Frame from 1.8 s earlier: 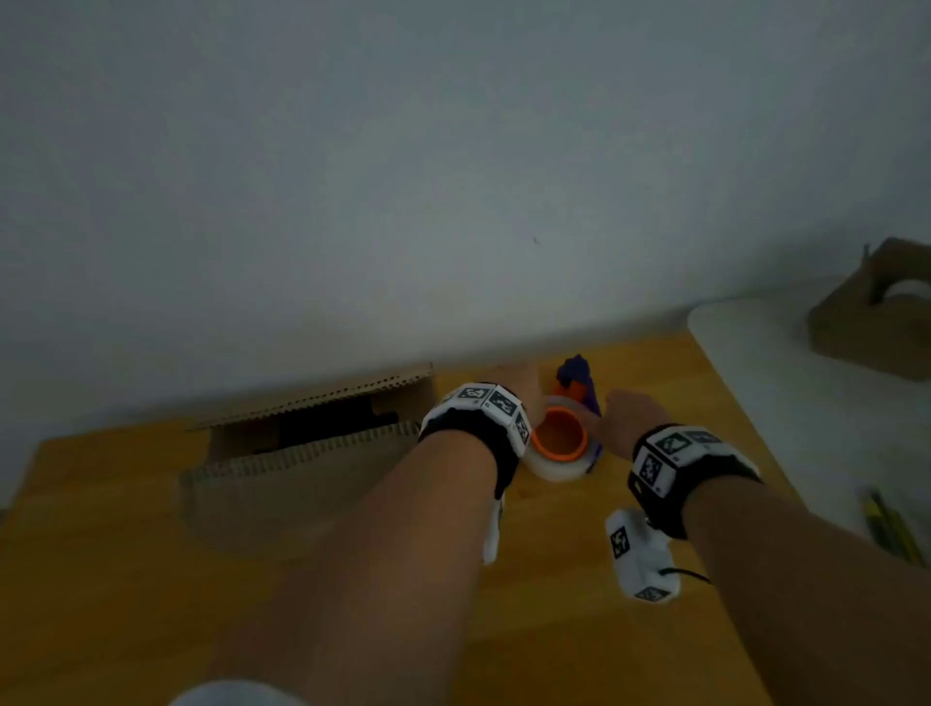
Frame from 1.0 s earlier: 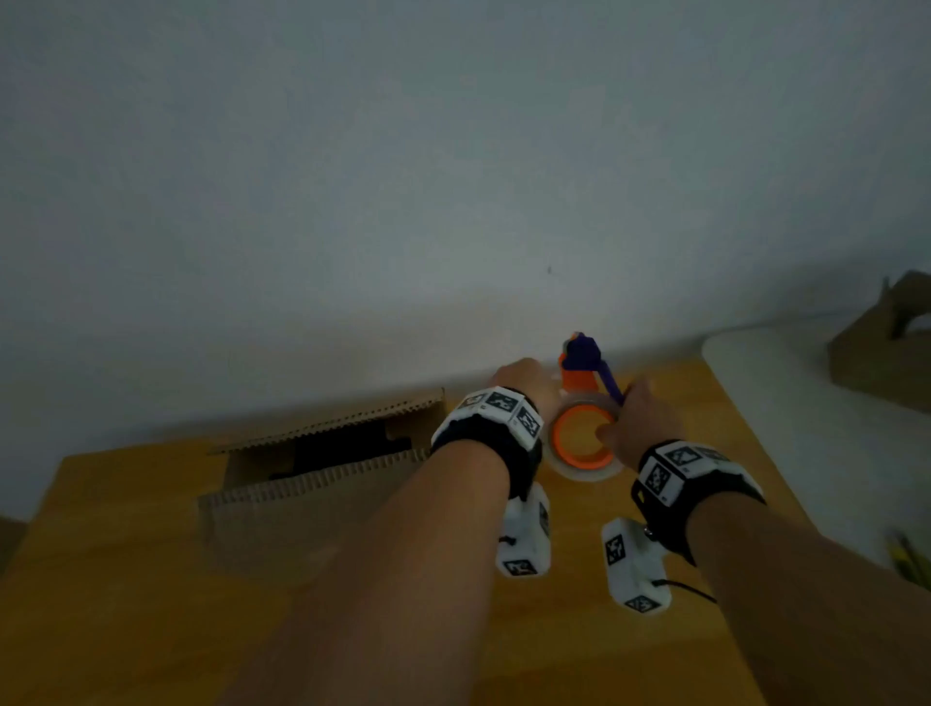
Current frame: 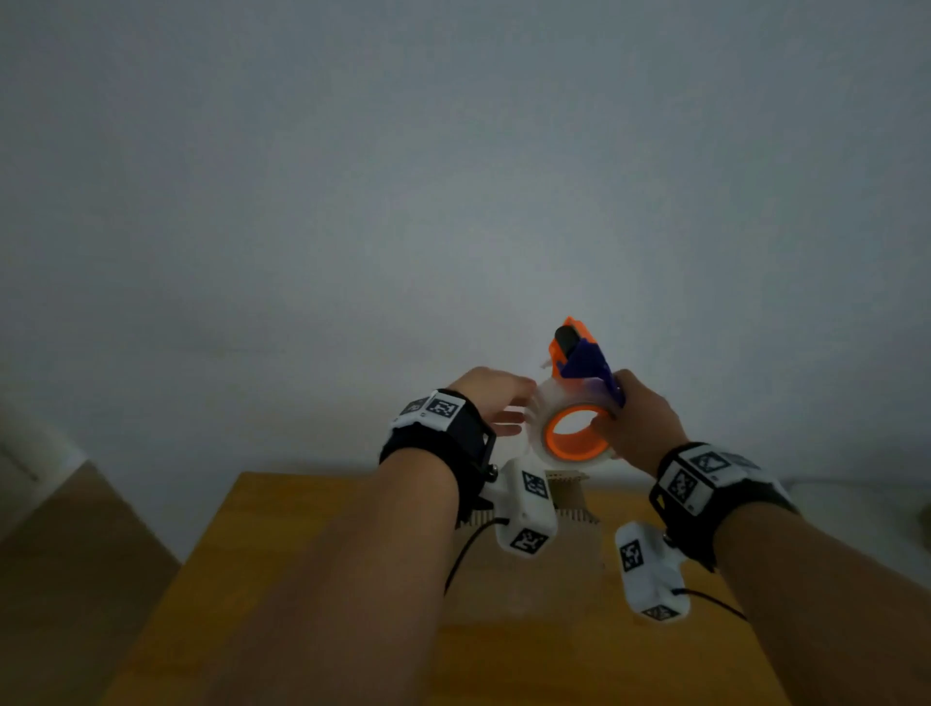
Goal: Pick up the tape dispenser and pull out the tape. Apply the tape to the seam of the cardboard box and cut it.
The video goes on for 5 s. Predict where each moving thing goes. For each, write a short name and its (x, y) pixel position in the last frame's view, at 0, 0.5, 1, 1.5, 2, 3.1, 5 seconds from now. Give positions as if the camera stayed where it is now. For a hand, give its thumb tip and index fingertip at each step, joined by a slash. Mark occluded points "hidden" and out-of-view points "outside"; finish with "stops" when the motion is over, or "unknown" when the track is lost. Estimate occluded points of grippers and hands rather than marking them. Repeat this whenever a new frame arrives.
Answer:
purple and orange tape dispenser: (577, 397) (568, 396) (566, 386) (536, 391) (489, 454) (474, 479) (509, 498)
left hand: (539, 392)/(543, 393) (538, 382)/(540, 374) (509, 404)/(506, 420) (480, 415)/(484, 421) (445, 481)/(445, 487) (392, 488)/(392, 498) (406, 527)/(405, 539)
right hand: (597, 421)/(602, 397) (572, 419)/(573, 411) (579, 403)/(576, 386) (548, 412)/(561, 373) (508, 480)/(495, 430) (492, 501)/(481, 462) (518, 515)/(494, 481)

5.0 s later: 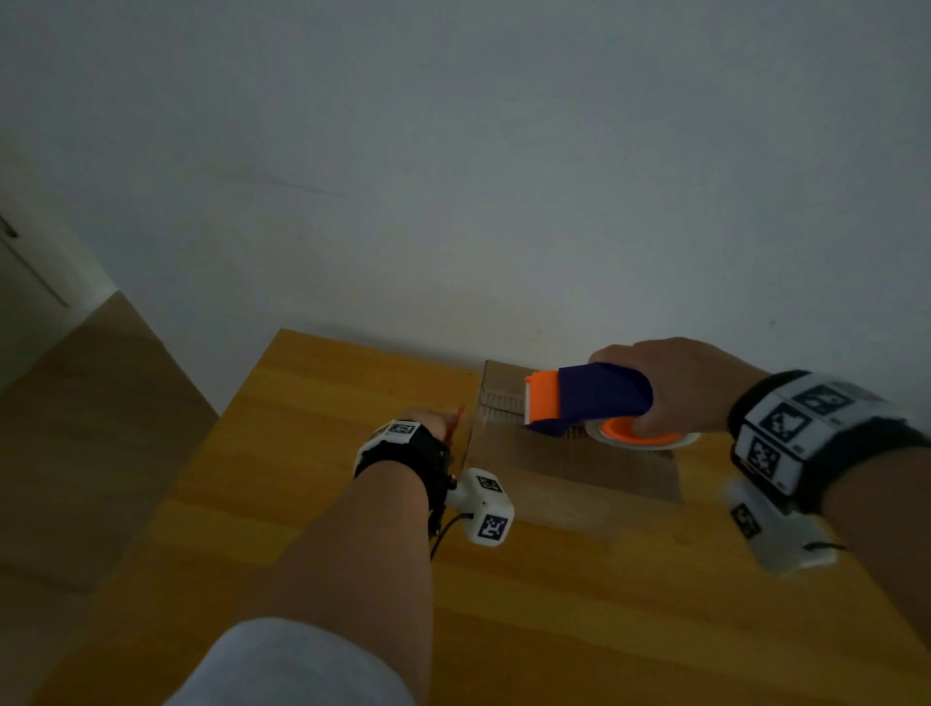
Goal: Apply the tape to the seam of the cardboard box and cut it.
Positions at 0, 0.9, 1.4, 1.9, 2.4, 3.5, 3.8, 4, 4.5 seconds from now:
purple and orange tape dispenser: (602, 405) (588, 406) (562, 398) (566, 403) (603, 419) (669, 453) stops
brown cardboard box: (570, 460) (563, 458) (532, 450) (533, 451) (533, 451) (536, 451) (540, 450) (541, 450) (545, 460)
left hand: (464, 414)/(463, 426) (487, 379)/(463, 379) (463, 365)/(449, 368) (460, 364)/(448, 367) (462, 365)/(449, 368) (487, 374)/(448, 373) (546, 412)/(497, 339) (563, 421)/(546, 355) (551, 505)/(591, 387)
right hand: (610, 425)/(586, 384) (585, 419)/(561, 358) (575, 403)/(531, 343) (581, 415)/(537, 346) (625, 438)/(573, 360) (679, 464)/(626, 390) (675, 456)/(626, 387) stops

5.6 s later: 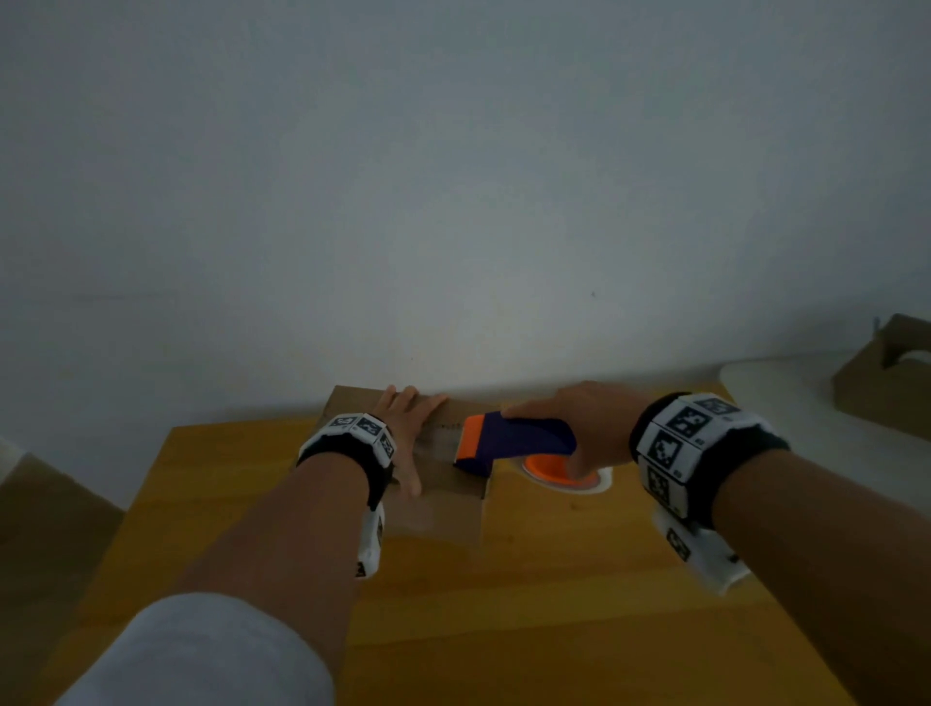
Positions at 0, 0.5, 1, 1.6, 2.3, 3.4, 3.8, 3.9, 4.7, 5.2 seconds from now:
purple and orange tape dispenser: (529, 447) (576, 453) (570, 454) (533, 367) (334, 376) (458, 338) (484, 347) (484, 348) (469, 347) (334, 369)
brown cardboard box: (410, 473) (422, 467) (428, 465) (445, 427) (364, 454) (371, 438) (374, 440) (373, 440) (380, 445) (379, 454)
left hand: (412, 494)/(442, 397) (448, 480)/(445, 392) (478, 473)/(483, 393) (449, 435)/(470, 355) (330, 444)/(315, 383) (328, 439)/(324, 371) (336, 437)/(330, 365) (368, 428)/(353, 347) (437, 428)/(417, 345) (318, 439)/(310, 385)
right hand: (559, 466)/(498, 404) (605, 465)/(544, 407) (593, 468)/(540, 405) (524, 372)/(494, 316) (338, 371)/(288, 335) (473, 333)/(416, 305) (494, 336)/(439, 312) (492, 334)/(439, 312) (470, 339)/(425, 303) (336, 361)/(285, 327)

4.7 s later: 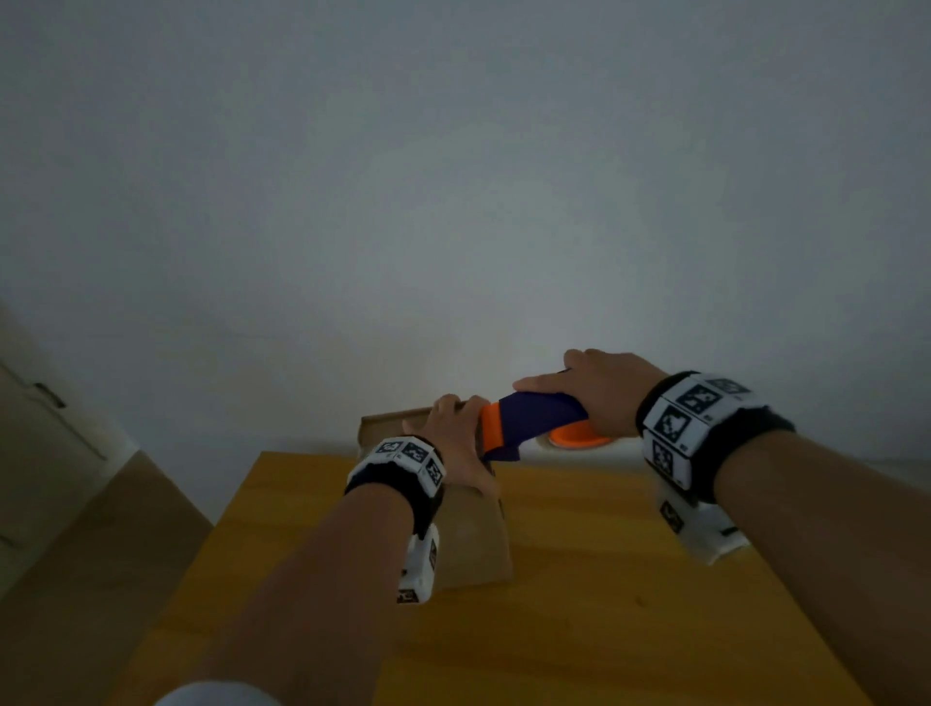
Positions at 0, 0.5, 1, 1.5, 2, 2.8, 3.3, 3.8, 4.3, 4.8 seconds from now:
purple and orange tape dispenser: (544, 422) (417, 431) (425, 475) (475, 467) (518, 458) (520, 458) (462, 473) (476, 472) (558, 470) (562, 479)
brown cardboard box: (448, 507) (446, 515) (460, 532) (473, 527) (478, 518) (493, 522) (423, 530) (423, 529) (425, 519) (406, 517)
left hand: (505, 499)/(492, 410) (392, 493)/(390, 438) (410, 537)/(394, 477) (413, 542)/(401, 466) (416, 545)/(410, 464) (495, 550)/(484, 442) (425, 557)/(432, 448) (417, 555)/(432, 451) (418, 551)/(428, 448) (491, 566)/(500, 453)
right hand: (546, 415)/(506, 375) (420, 425)/(379, 387) (431, 469)/(386, 441) (490, 455)/(435, 428) (510, 437)/(476, 424) (509, 447)/(478, 425) (470, 463)/(431, 448) (478, 479)/(446, 448) (572, 472)/(526, 442) (579, 469)/(523, 445)

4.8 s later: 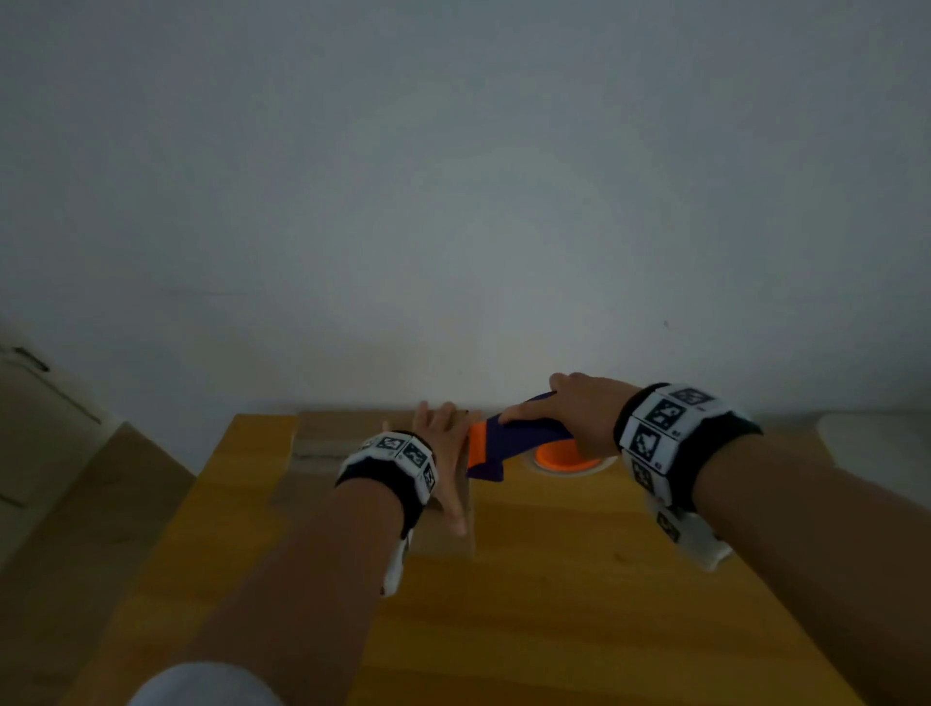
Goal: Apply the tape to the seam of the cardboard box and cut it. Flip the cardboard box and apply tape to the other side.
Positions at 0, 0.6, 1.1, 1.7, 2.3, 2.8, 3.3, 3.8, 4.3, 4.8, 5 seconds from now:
purple and orange tape dispenser: (535, 441) (488, 348) (386, 387) (420, 388) (497, 365) (470, 379) (508, 430) (537, 434) (547, 444) (622, 404) (611, 369)
brown cardboard box: (371, 483) (448, 455) (399, 459) (418, 458) (427, 451) (437, 454) (416, 456) (423, 462) (432, 470) (453, 424) (469, 446)
left hand: (460, 531)/(474, 413) (449, 451)/(450, 348) (391, 443)/(373, 377) (386, 452)/(372, 387) (392, 452)/(384, 390) (422, 495)/(422, 374) (469, 477)/(486, 370) (482, 483)/(499, 381) (485, 499)/(513, 388) (462, 428)/(451, 323) (454, 460)/(431, 344)
right hand: (554, 431)/(495, 406) (502, 336)/(452, 311) (391, 377)/(344, 351) (444, 365)/(381, 356) (514, 345)/(453, 343) (458, 356)/(434, 357) (528, 424)/(517, 410) (549, 434)/(529, 416) (565, 429)/(550, 428) (608, 389)/(628, 385) (606, 343)/(641, 349)

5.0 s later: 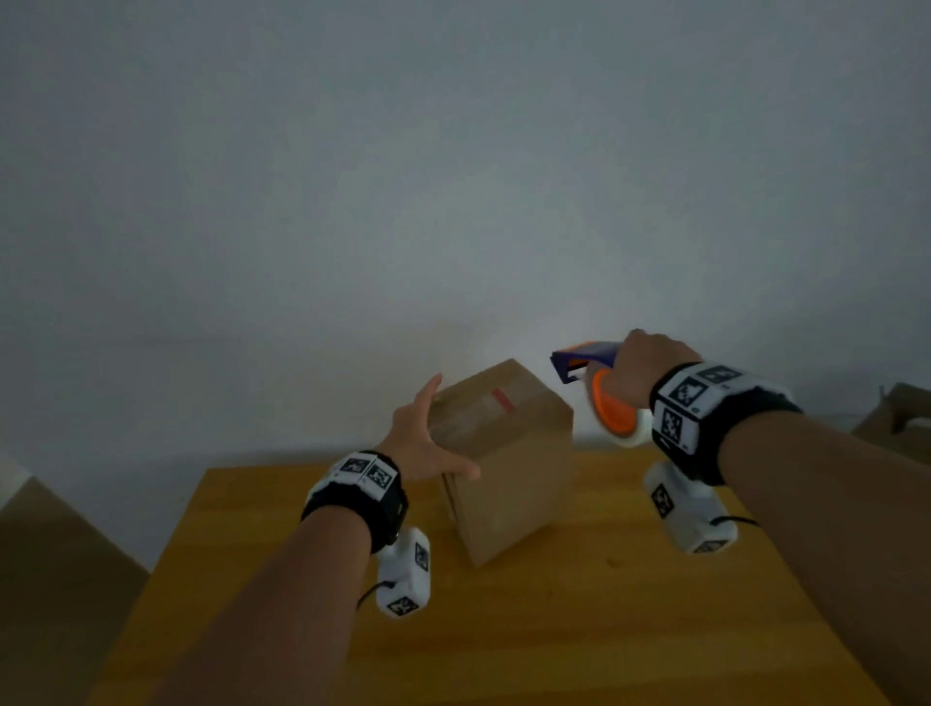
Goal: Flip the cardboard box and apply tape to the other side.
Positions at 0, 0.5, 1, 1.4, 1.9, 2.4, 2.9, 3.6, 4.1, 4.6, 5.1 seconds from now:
purple and orange tape dispenser: (607, 386) (561, 441) (508, 461) (491, 462) (488, 421) (508, 433) (502, 394) (526, 402) (541, 407) (559, 412) (558, 454)
brown cardboard box: (503, 457) (442, 478) (412, 491) (408, 534) (426, 511) (456, 527) (462, 545) (458, 558) stops
left hand: (486, 474)/(445, 377) (342, 521)/(372, 413) (355, 411)/(346, 451) (345, 499)/(313, 495) (391, 402)/(402, 416) (457, 471)/(434, 445) (461, 494)/(432, 468) (461, 401)/(475, 402) (466, 386)/(488, 402) (483, 416)/(490, 413) (490, 418)/(494, 418)
right hand: (601, 365)/(628, 369) (554, 427)/(576, 431) (508, 455)/(526, 434) (487, 458)/(499, 439) (508, 427)/(490, 396) (525, 436)/(511, 406) (513, 396)/(517, 384) (551, 415)/(535, 377) (566, 423)/(550, 382) (580, 434)/(570, 387) (564, 472)/(553, 412)

